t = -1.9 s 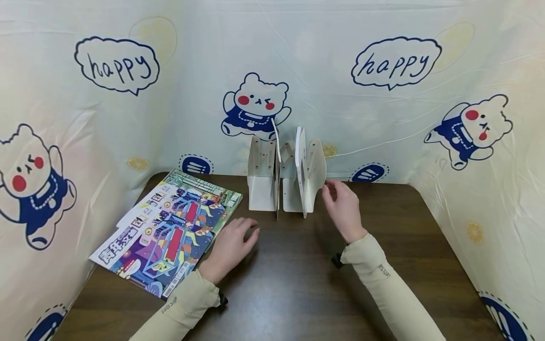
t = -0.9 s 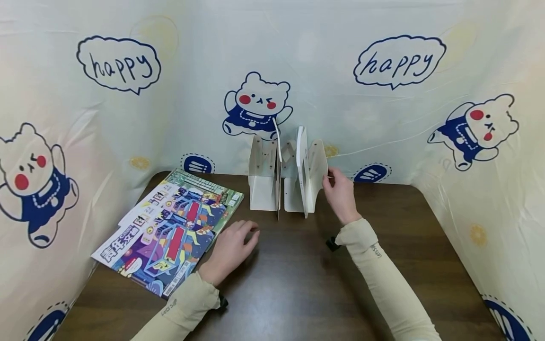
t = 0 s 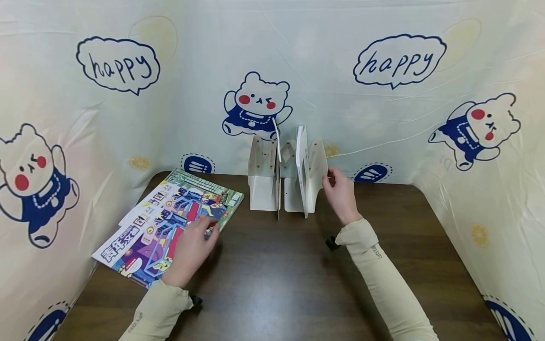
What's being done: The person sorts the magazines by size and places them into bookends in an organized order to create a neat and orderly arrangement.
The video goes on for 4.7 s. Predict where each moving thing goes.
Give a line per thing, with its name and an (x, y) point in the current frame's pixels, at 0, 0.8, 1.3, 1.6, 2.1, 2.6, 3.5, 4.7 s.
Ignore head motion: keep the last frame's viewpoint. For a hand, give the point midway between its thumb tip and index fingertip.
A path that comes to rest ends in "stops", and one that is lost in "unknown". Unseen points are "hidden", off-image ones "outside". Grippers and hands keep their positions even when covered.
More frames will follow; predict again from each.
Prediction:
left hand: (211, 225) (153, 220) (118, 236) (107, 248) (100, 260) (101, 257) (98, 246) (118, 241)

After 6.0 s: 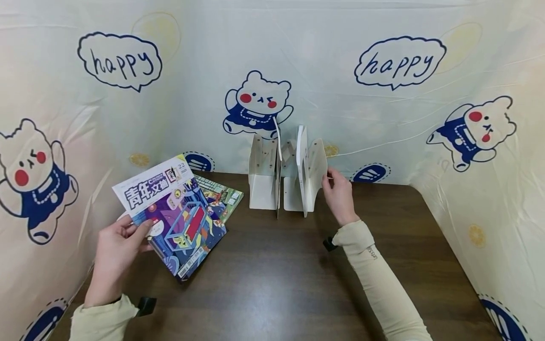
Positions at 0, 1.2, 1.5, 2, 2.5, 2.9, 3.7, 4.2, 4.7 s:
purple illustrated magazine: (175, 218) (215, 210) (223, 205) (237, 191) (243, 179) (245, 175) (250, 187) (257, 194) (264, 197)
left hand: (140, 215) (188, 208) (197, 204) (211, 191) (222, 179) (225, 177) (228, 187) (233, 197) (241, 201)

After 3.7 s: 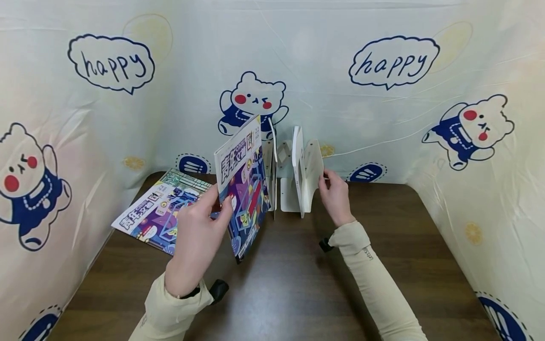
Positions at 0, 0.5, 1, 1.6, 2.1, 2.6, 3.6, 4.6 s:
purple illustrated magazine: (244, 189) (251, 196) (258, 198) (270, 195) (274, 191) (275, 184) (280, 173) (279, 176)
left hand: (222, 190) (227, 200) (235, 203) (249, 196) (256, 192) (259, 186) (265, 180) (266, 195)

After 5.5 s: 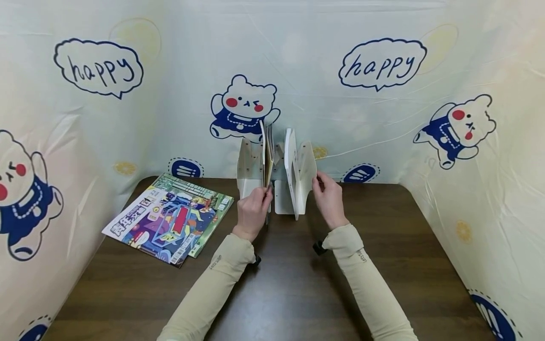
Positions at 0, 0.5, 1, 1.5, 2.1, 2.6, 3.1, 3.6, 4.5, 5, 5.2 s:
left hand: (260, 191) (264, 198) (261, 198) (259, 196) (259, 195) (250, 198) (221, 203) (180, 211) (128, 234) (116, 237) (112, 235)

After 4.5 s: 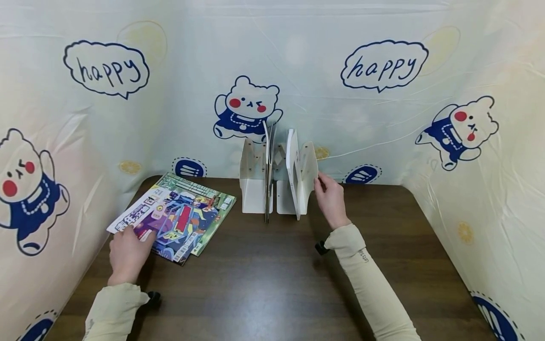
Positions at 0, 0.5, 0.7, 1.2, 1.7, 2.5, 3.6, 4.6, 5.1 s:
purple illustrated magazine: (165, 223) (165, 223) (165, 223) (164, 223) (164, 222) (165, 220) (164, 219) (162, 218) (159, 208)
left hand: (132, 232) (120, 235) (117, 233) (115, 230) (117, 227) (124, 226) (131, 222) (134, 222) (132, 208)

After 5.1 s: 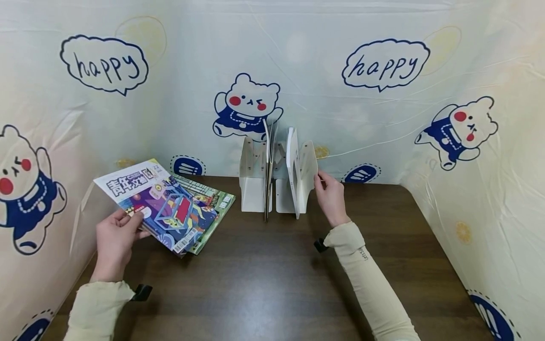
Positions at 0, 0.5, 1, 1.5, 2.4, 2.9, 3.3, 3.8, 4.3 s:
purple illustrated magazine: (161, 207) (167, 201) (180, 201) (202, 205) (262, 207) (269, 199) (275, 190) (280, 180) (278, 177)
left hand: (131, 207) (140, 201) (154, 206) (174, 220) (241, 223) (251, 213) (260, 204) (268, 199) (266, 193)

